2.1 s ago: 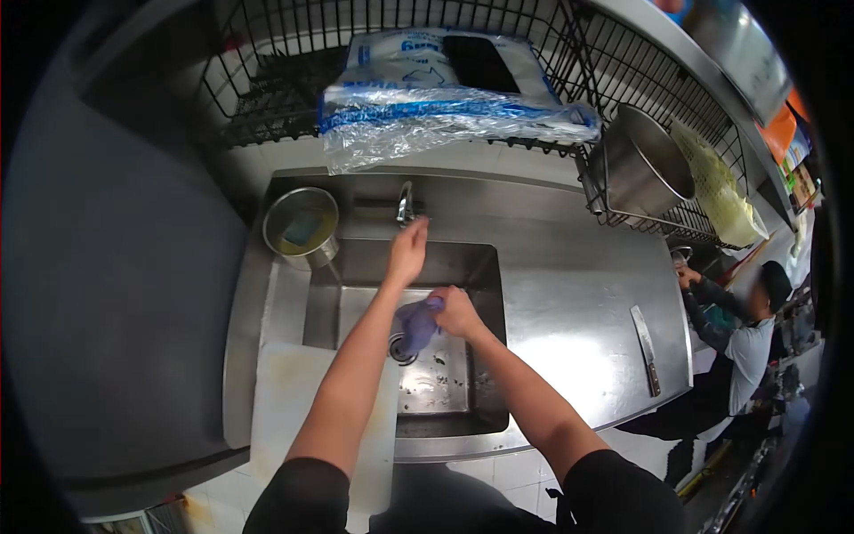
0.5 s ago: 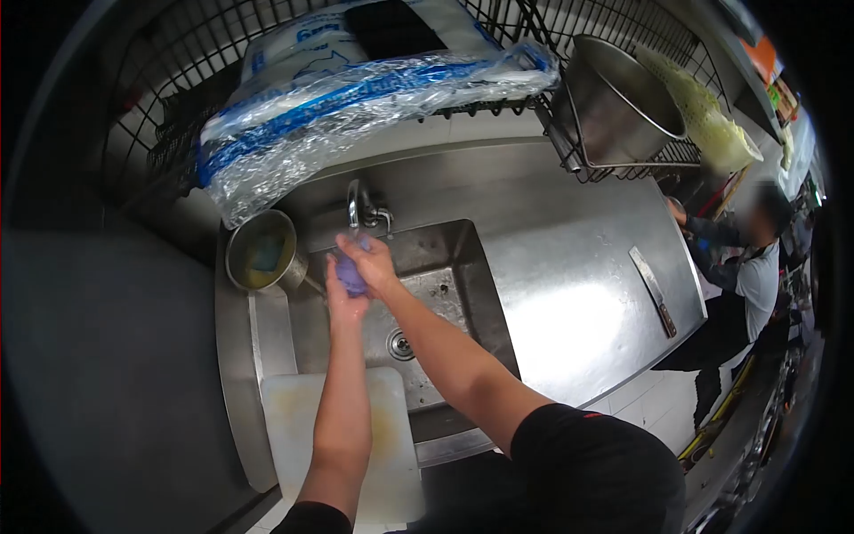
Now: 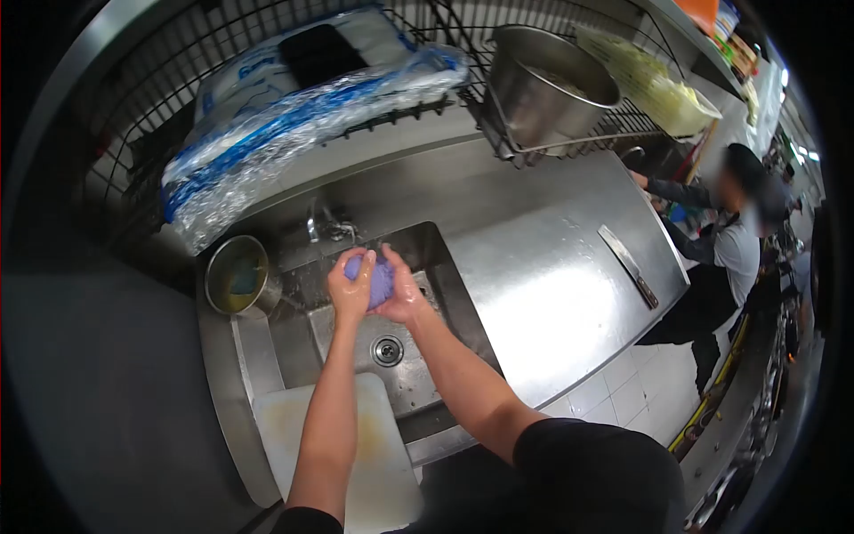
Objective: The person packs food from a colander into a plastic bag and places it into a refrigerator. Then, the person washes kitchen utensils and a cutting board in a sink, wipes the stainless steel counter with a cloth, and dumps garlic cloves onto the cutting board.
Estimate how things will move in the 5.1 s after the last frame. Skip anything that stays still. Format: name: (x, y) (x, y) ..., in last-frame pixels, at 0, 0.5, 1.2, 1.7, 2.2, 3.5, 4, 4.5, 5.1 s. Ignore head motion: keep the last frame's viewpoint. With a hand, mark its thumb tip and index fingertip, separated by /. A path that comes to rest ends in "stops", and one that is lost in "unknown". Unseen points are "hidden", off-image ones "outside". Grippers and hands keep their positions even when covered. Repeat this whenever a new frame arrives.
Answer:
purple cleaning cloth: (372, 279) (363, 299) (361, 361) (430, 330) (446, 321) (382, 410) (473, 352) (549, 337) (667, 275)
wooden-handled kitchen knife: (628, 266) (628, 266) (628, 266) (628, 266) (584, 263) (430, 303) (650, 112) (608, 102) (608, 102)
left hand: (371, 254)/(361, 247) (357, 278)/(381, 272) (370, 297)/(393, 300) (399, 297)/(421, 302) (416, 304)/(417, 306) (345, 392)/(346, 400) (446, 324)/(443, 336) (539, 325)/(523, 318) (629, 272)/(628, 259)
right hand: (373, 257)/(359, 256) (365, 294)/(377, 290) (384, 351)/(379, 340) (527, 290)/(529, 267) (594, 276)/(597, 277) (468, 322)/(464, 310) (680, 170)/(680, 153) (645, 260)/(644, 235) (694, 279)/(694, 261)

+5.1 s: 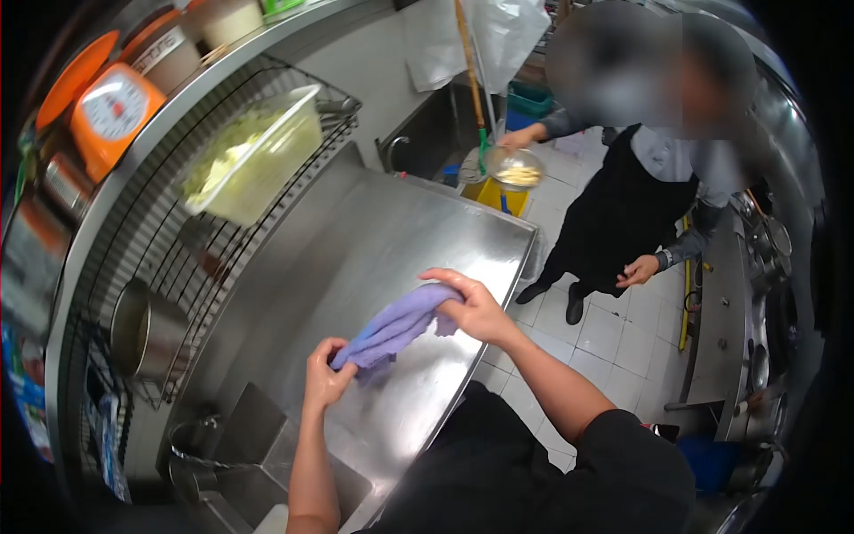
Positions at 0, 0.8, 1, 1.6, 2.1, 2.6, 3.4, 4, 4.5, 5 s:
purple cleaning cloth: (396, 327) (491, 221) (483, 243) (328, 488) (412, 300) (444, 265) (364, 321) (360, 230) (304, 327) (388, 269)
small steel bowl of garlic: (516, 168) (516, 168) (516, 168) (516, 168) (516, 168) (373, 182) (297, 202) (310, 211) (370, 181) (366, 188)
left hand: (351, 358)/(346, 343) (477, 222)/(478, 210) (466, 238)/(469, 229) (303, 476)/(309, 469) (378, 331)/(373, 317) (363, 207)/(362, 210) (267, 244)/(268, 238) (286, 264)/(284, 262) (360, 203)/(359, 204) (411, 300)/(394, 290)
right hand: (435, 304)/(422, 283) (510, 233)/(506, 218) (500, 259)/(497, 244) (356, 494)/(337, 483) (448, 261)/(455, 240) (434, 223)/(449, 206) (356, 281)/(347, 271) (350, 202)/(352, 189) (321, 320)/(311, 314) (376, 262)/(372, 246)

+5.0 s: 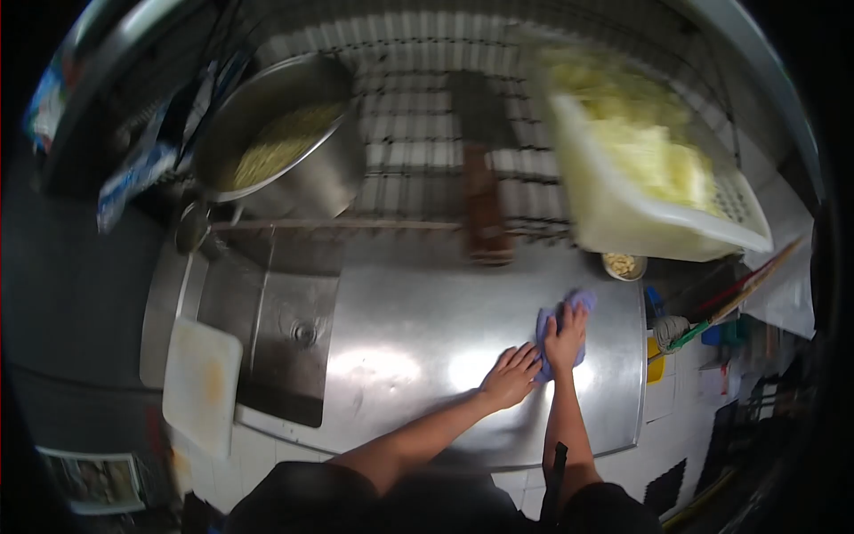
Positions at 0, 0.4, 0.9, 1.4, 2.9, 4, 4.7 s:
purple cleaning cloth: (552, 334) (359, 333) (423, 325) (472, 313) (230, 281) (226, 269) (218, 256)
left hand: (532, 381)/(535, 357) (360, 383)/(353, 368) (389, 348)/(383, 328) (437, 336)/(438, 333) (222, 238)/(220, 237) (218, 252)/(217, 250) (261, 267)/(262, 256)
right hand: (553, 317)/(567, 301) (351, 330)/(343, 308) (474, 315)/(496, 292) (491, 252)/(503, 234) (220, 249)/(227, 242) (221, 247)/(231, 243) (186, 254)/(180, 248)

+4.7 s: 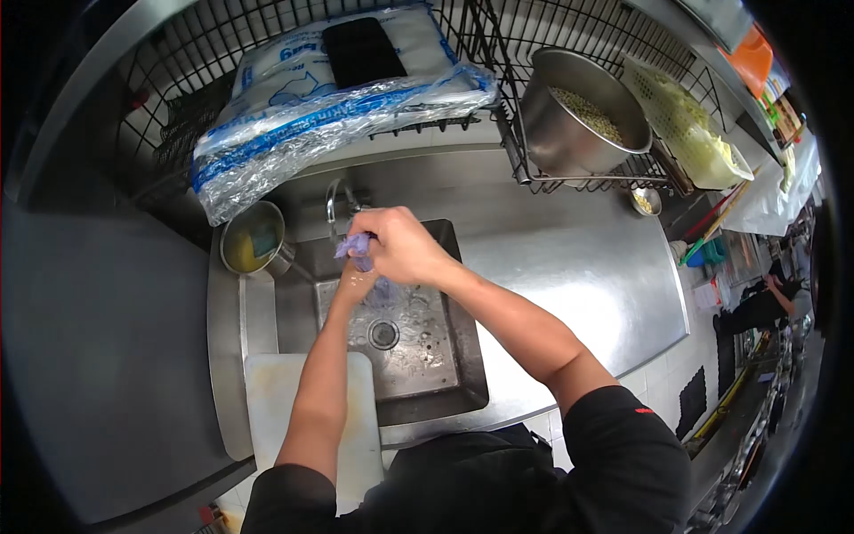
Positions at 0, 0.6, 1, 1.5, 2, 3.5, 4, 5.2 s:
purple cleaning cloth: (356, 250) (389, 257) (387, 264) (362, 270) (350, 259) (378, 298) (393, 292) (384, 298)
left hand: (384, 260)/(376, 248) (393, 275)/(390, 262) (345, 263)/(339, 236) (332, 258)/(330, 235) (352, 262)/(346, 236) (359, 272)/(366, 274) (426, 279)/(410, 269) (395, 285)/(389, 286)
right hand: (373, 240)/(356, 235) (391, 221)/(391, 213) (440, 254)/(438, 246) (409, 283)/(407, 270) (345, 285)/(343, 260) (377, 297)/(386, 287) (403, 266)/(385, 274) (419, 294)/(404, 304)

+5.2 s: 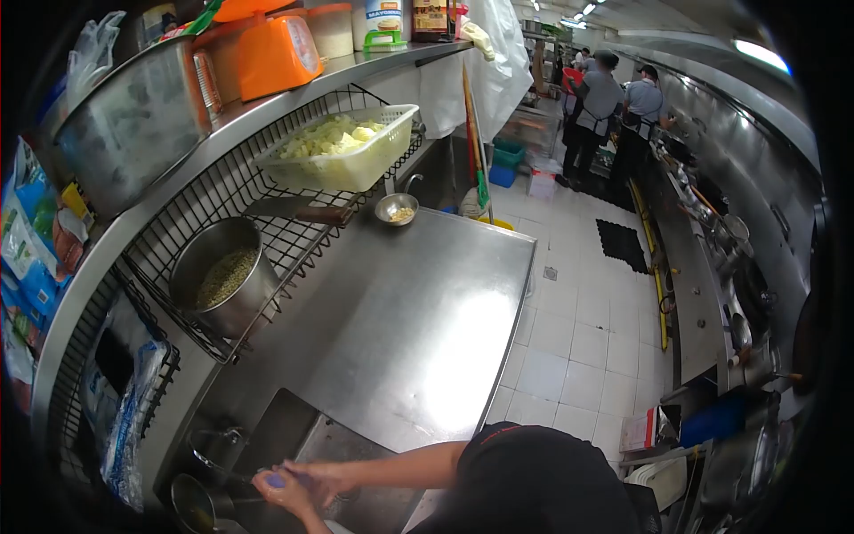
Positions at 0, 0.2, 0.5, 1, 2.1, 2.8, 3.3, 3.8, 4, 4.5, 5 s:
purple cleaning cloth: (276, 481) (305, 475) (253, 465) hidden (346, 451) (445, 323) (335, 423) (413, 452) (372, 465) (334, 405) (570, 356)
left hand: (275, 467)/(274, 471) (298, 459)/(293, 466) (237, 473)/(248, 466) (255, 458)/(267, 456) (313, 444)/(311, 442) (470, 423)/(467, 418) (311, 455)/(303, 455) (238, 408)/(242, 416) (250, 420)/(258, 421) (278, 443)/(270, 444) (558, 345)/(549, 335)
right hand: (286, 462)/(295, 472) (278, 447)/(275, 465) (250, 469)/(251, 464) (270, 506)/(269, 500) (351, 453)/(340, 431) (442, 338)/(444, 324) (322, 401)/(317, 409) (374, 425)/(371, 446) (339, 442)/(341, 449) (337, 361)/(319, 371) (642, 276)/(597, 297)

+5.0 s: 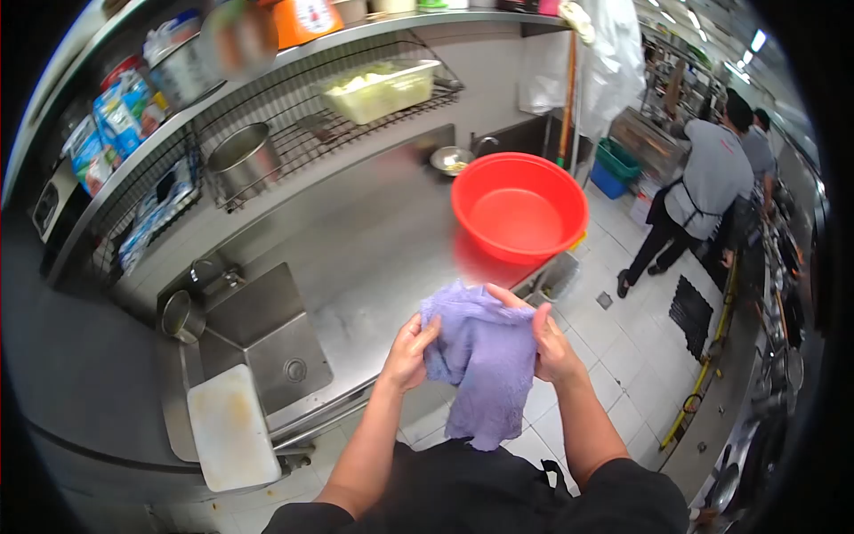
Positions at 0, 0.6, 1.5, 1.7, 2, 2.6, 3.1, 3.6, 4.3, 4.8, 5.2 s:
purple cleaning cloth: (483, 355) (474, 330) (386, 306) stops
white plastic cutting board: (232, 429) (232, 429) (232, 429) (232, 429) (232, 429) (222, 428) (223, 389) (255, 361) (264, 353) (262, 354) (260, 362)
left hand: (433, 317)/(447, 309) (386, 286)/(391, 296) (303, 295)/(304, 297) (245, 346)/(245, 347) (215, 479)/(213, 492) (230, 454)/(230, 446) (214, 410)/(215, 403) (240, 366)/(244, 365) (247, 362)/(253, 359) stops
right hand: (548, 295)/(489, 289) (568, 284)/(564, 278) (360, 395)/(360, 390) (359, 366)/(363, 364) (301, 389)/(307, 389) (322, 374)/(327, 373) (260, 327)/(262, 327) (109, 364)/(112, 370) (146, 355)/(148, 355) (254, 329)/(259, 331) (178, 323)/(179, 311)

